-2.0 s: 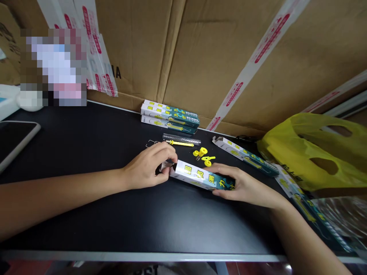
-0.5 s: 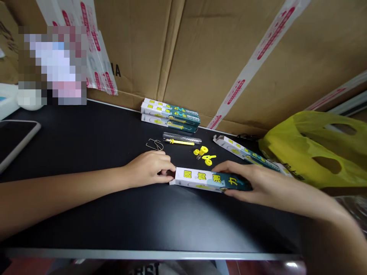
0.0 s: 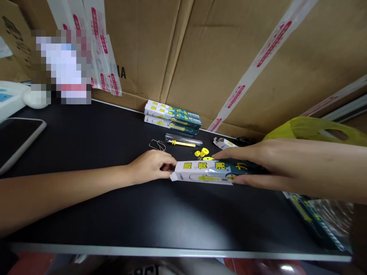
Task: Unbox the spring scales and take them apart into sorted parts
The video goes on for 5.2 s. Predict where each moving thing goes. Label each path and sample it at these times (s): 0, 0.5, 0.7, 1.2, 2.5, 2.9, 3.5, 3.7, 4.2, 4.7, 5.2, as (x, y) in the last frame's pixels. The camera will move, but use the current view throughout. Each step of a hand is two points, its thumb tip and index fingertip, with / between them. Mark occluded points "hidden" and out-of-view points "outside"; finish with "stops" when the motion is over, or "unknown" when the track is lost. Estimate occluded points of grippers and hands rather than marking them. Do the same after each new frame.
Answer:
white and teal spring scale box: (213, 172) (211, 174) (212, 180) (211, 191) (210, 191) (213, 189) (216, 186) (223, 187) (234, 188) (260, 167) (239, 156)
clear and yellow spring scale: hidden hidden hidden hidden (176, 182) (173, 179) (179, 176) (177, 172) (178, 173) (172, 168) (173, 167)
yellow adjustment nut: hidden hidden hidden hidden hidden hidden hidden hidden (206, 181) (197, 174) (196, 174)
left hand: (176, 175)/(178, 171) (175, 178)/(175, 180) (174, 182)/(173, 183) (169, 187)/(172, 189) (171, 171)/(151, 169) (172, 176)/(170, 170) (175, 176)/(176, 172) (173, 173)/(173, 170) (172, 173)/(176, 169) (168, 169)/(172, 162) (169, 169)/(173, 163)
right hand: (238, 182)/(216, 159) (241, 178)/(216, 160) (235, 187)/(213, 168) (228, 202)/(210, 186) (229, 205)/(217, 190) unknown

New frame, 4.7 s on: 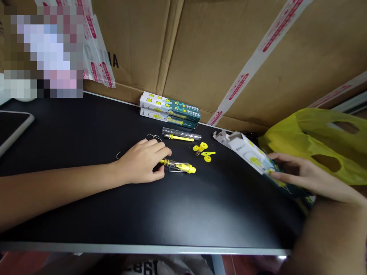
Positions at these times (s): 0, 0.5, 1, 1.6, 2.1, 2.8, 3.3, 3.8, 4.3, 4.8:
white and teal spring scale box: (261, 162) (239, 151) (227, 137) (238, 145) stops
left hand: (163, 165)/(168, 157) (164, 165)/(168, 158) (162, 163)/(169, 160) (168, 167)/(174, 161) (169, 166)/(175, 162) (173, 180)/(185, 160) (172, 172)/(184, 161) stops
right hand: (266, 172)/(262, 162) (241, 158)/(245, 142) (229, 145)/(235, 134) (181, 178)/(184, 156) (185, 173)/(187, 157) (195, 164)/(199, 175) (195, 170)/(194, 174) (192, 176)/(191, 174) (193, 176)/(194, 171) (193, 175)/(192, 174)

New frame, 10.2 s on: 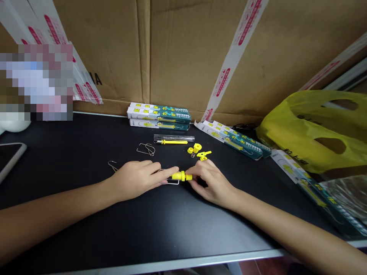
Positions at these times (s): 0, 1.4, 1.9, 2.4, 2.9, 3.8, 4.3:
yellow adjustment nut: (189, 177) (190, 176) (189, 176) (190, 177) (190, 176) (213, 159) (207, 154)
right hand: (190, 180)/(187, 176) (188, 180)/(186, 175) (188, 181)/(186, 170) (190, 180)/(187, 177) (187, 181)/(187, 177) (212, 160)/(218, 160) (212, 158)/(210, 154)

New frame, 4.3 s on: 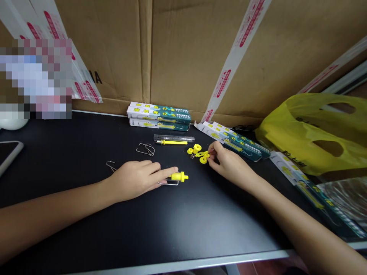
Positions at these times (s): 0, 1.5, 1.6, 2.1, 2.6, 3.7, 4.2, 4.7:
clear and yellow spring scale: (163, 176) (163, 172) (163, 173) (164, 175) (162, 170) (163, 176) (163, 183) (162, 185)
left hand: (164, 181)/(176, 169) (162, 174)/(166, 169) (161, 175)/(170, 169) (166, 179)/(179, 164) (161, 172)/(184, 166) (167, 178)/(168, 170) (170, 184)/(170, 172) (169, 188)/(169, 180)
right hand: (211, 159)/(210, 155) (184, 185)/(183, 186) (181, 187)/(180, 186) (177, 199)/(172, 188) (178, 183)/(177, 184) (183, 177)/(175, 170) (182, 182)/(179, 183) (181, 184)/(175, 187)

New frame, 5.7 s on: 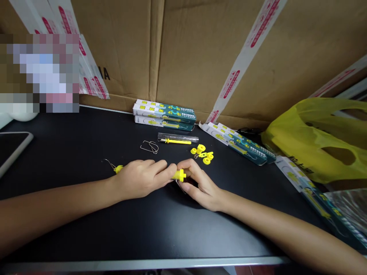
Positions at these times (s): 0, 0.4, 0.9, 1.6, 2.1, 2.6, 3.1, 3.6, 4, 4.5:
left hand: (169, 175)/(172, 167) (169, 172)/(170, 164) (163, 170)/(170, 164) (167, 172)/(172, 160) (167, 174)/(171, 163) (169, 174)/(171, 165) (173, 186)/(173, 177) (172, 180)/(173, 171) (170, 171)/(170, 162) (169, 173)/(167, 168)
right hand: (181, 184)/(177, 175) (177, 184)/(181, 179) (177, 184)/(172, 183) (179, 179)/(173, 179) (180, 183)/(176, 183) (181, 181)/(175, 179) (184, 180)/(180, 177) (184, 179)/(185, 176) (175, 179)/(176, 178) (176, 181)/(178, 186)

